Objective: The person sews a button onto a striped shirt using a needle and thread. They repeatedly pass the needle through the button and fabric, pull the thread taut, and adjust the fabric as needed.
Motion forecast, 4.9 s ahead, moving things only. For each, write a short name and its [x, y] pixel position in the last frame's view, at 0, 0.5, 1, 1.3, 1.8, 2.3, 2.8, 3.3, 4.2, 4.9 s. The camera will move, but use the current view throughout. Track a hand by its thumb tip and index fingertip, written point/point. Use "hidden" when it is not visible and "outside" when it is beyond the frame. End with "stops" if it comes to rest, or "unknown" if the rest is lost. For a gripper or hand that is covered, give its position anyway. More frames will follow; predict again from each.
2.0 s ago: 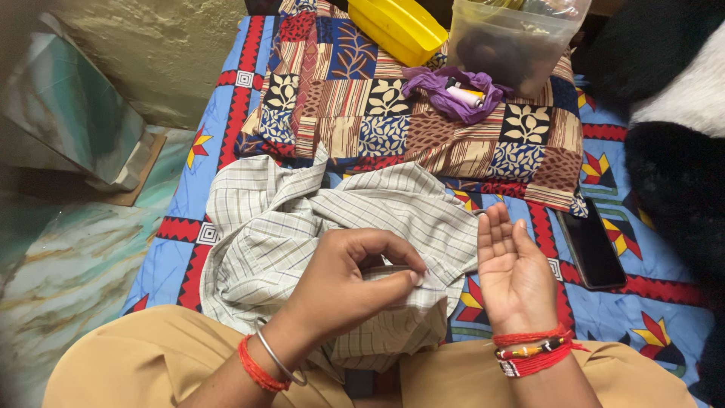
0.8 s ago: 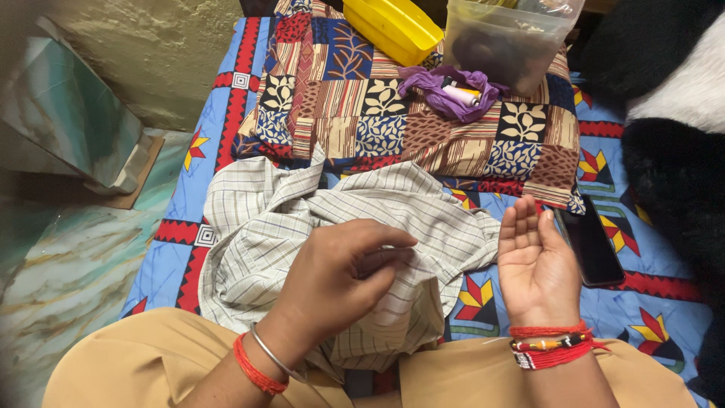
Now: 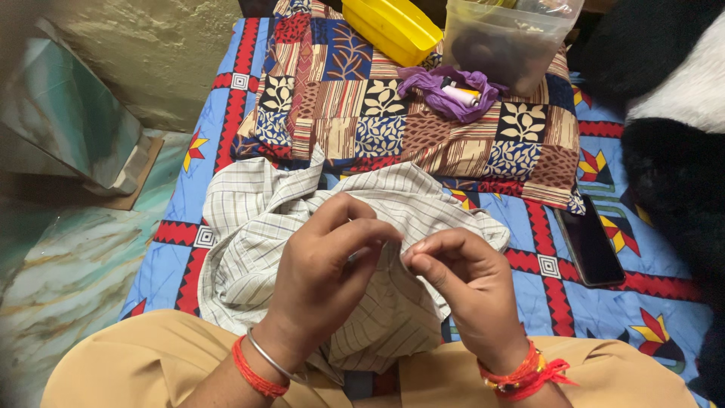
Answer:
sewing needle with white thread: [408, 250] [413, 243] [422, 244] [422, 246] [420, 246] [420, 247] hidden hidden hidden hidden
left hand: [377, 248]/[392, 233] [384, 251]/[386, 246] [395, 263]/[401, 256] [399, 264]/[404, 258] [396, 268]/[403, 257] [396, 267]/[403, 256] [404, 260]/[405, 241] [402, 267]/[411, 260] [410, 280]/[403, 263] [417, 289]/[415, 261]
right hand: [421, 263]/[420, 253] [430, 255]/[430, 241] [434, 248]/[433, 236] [435, 250]/[434, 238] [435, 249]/[431, 239] [434, 248]/[430, 238] [430, 264]/[416, 249] [416, 274]/[407, 264] [420, 277]/[412, 270] [426, 276]/[420, 265]

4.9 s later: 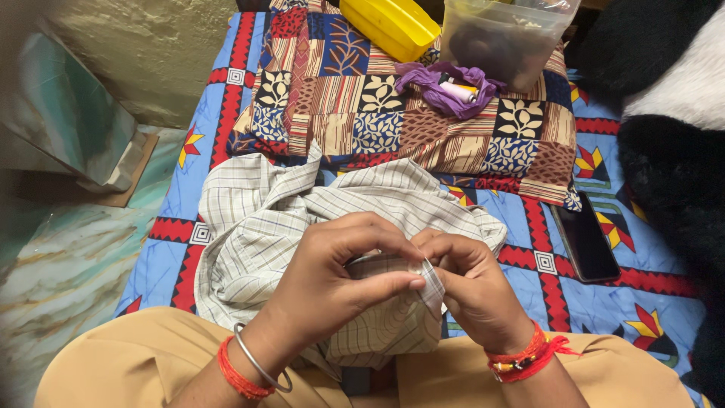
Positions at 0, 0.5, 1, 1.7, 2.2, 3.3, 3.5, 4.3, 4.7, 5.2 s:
small white button: [417, 270] [413, 263] [413, 264] [412, 262] [414, 259] [408, 249] [408, 247] [412, 255] [413, 259] [417, 262]
left hand: [417, 285]/[416, 257] [412, 278]/[412, 255] [411, 275]/[415, 258] [412, 273]/[416, 256] [413, 271]/[417, 254] [404, 260]/[413, 245] [404, 258]/[411, 240] [416, 285]/[426, 270] [405, 267]/[418, 254] [410, 265]/[419, 258]
right hand: [426, 272]/[421, 261] [423, 271]/[417, 264] [424, 271]/[420, 262] [425, 270]/[420, 258] [426, 267]/[420, 254] [426, 270]/[422, 257] [430, 275]/[425, 260] [431, 276]/[435, 275] [436, 276]/[436, 267] [433, 278]/[441, 267]

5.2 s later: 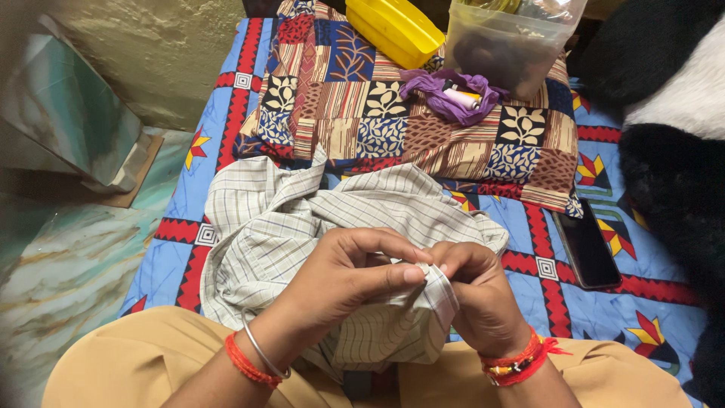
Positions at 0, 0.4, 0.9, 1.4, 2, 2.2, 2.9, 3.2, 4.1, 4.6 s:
sewing needle with white thread: hidden hidden hidden hidden [414, 257] [413, 257] [443, 250] [513, 234] [600, 262] [633, 259]
left hand: [415, 272]/[424, 264] [421, 283]/[429, 270] [411, 273]/[420, 256] [410, 274]/[419, 258] [410, 269]/[408, 253] [406, 268]/[408, 253] [413, 268]/[407, 254] [406, 260]/[401, 243] [400, 250]/[388, 237] [400, 256]/[394, 239]
right hand: [437, 285]/[445, 274] [433, 278]/[442, 269] [467, 257]/[441, 248] [458, 254]/[455, 243] [422, 268]/[421, 252] [419, 266]/[422, 256] [444, 255]/[448, 246] [507, 238]/[502, 226] [605, 269]/[588, 262] [628, 268]/[614, 266]

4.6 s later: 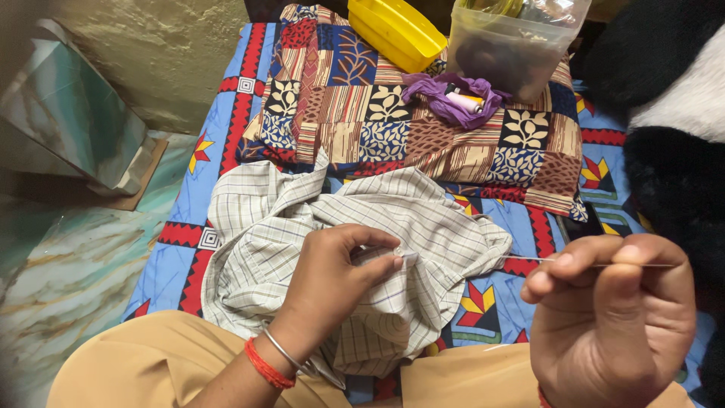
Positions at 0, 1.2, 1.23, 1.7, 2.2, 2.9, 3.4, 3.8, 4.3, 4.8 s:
sewing needle with white thread: [629, 265] [410, 267] [410, 267] [409, 270] [404, 280] [420, 264] [421, 266] [416, 256] stops
left hand: [397, 261]/[391, 244] [399, 267]/[397, 247] [399, 267]/[397, 248] [400, 270]/[398, 252] [397, 272]/[401, 257] [402, 278]/[410, 259] [405, 276]/[413, 261] [400, 267]/[409, 253] [404, 264]/[412, 256] [405, 257]/[411, 253]
right hand: [624, 275]/[609, 273] [419, 282]/[419, 271] [420, 281]/[420, 270] [419, 281]/[419, 272] [413, 291]/[409, 283] [419, 297]/[420, 241] [421, 295]/[415, 254] [427, 286]/[421, 249] [446, 264]/[426, 253] [450, 252]/[426, 262]

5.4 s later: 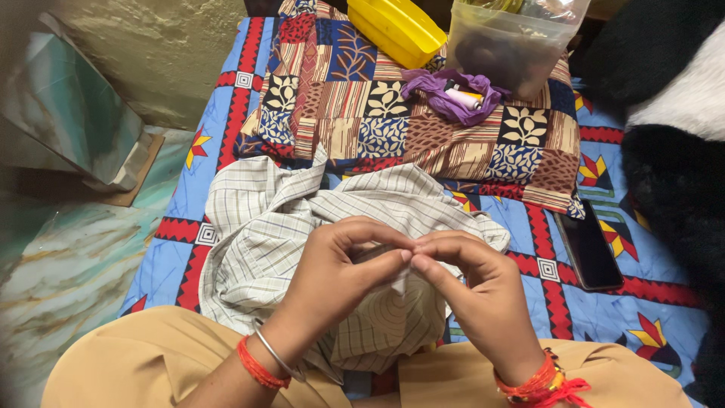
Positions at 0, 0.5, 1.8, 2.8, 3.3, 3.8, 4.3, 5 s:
sewing needle with white thread: [413, 253] [447, 250] [540, 226] [414, 269] [415, 267] [417, 268] [432, 268] [450, 251]
left hand: [403, 256]/[411, 248] [381, 246]/[399, 233] [381, 243]/[387, 236] [399, 257]/[404, 242] [400, 258]/[406, 241] [408, 268]/[410, 254] [390, 246]/[390, 240] [385, 246]/[388, 242]
right hand: [423, 266]/[416, 255] [473, 252]/[456, 254] [580, 211]/[562, 212] [421, 277]/[424, 293] [423, 275]/[424, 293] [426, 271]/[424, 291] [440, 276]/[437, 295] [462, 253]/[452, 254]

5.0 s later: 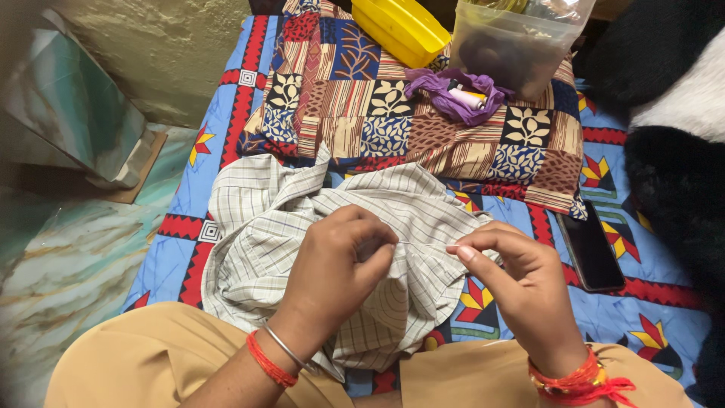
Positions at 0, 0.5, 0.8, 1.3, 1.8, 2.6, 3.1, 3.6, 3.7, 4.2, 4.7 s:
sewing needle with white thread: [453, 252] [450, 251] [468, 243] [473, 244] [473, 245] [441, 247] [449, 243] [468, 234] [473, 233] [454, 243] [424, 251]
left hand: [388, 246]/[391, 242] [389, 252]/[390, 246] [389, 253]/[390, 247] [390, 254]/[391, 248] [392, 254]/[395, 246] [398, 260]/[401, 252] [396, 259]/[399, 251] [390, 256]/[393, 247] [388, 252]/[390, 243] [392, 256]/[393, 248] [396, 258]/[396, 249]
right hand: [465, 253]/[454, 255] [453, 259]/[458, 262] [469, 255]/[477, 261] [499, 243]/[487, 252] [497, 239]/[493, 258] [462, 250]/[442, 248] [471, 242]/[452, 244] [485, 239]/[468, 233] [488, 240]/[473, 231] [466, 249]/[455, 239] [446, 261]/[440, 252]

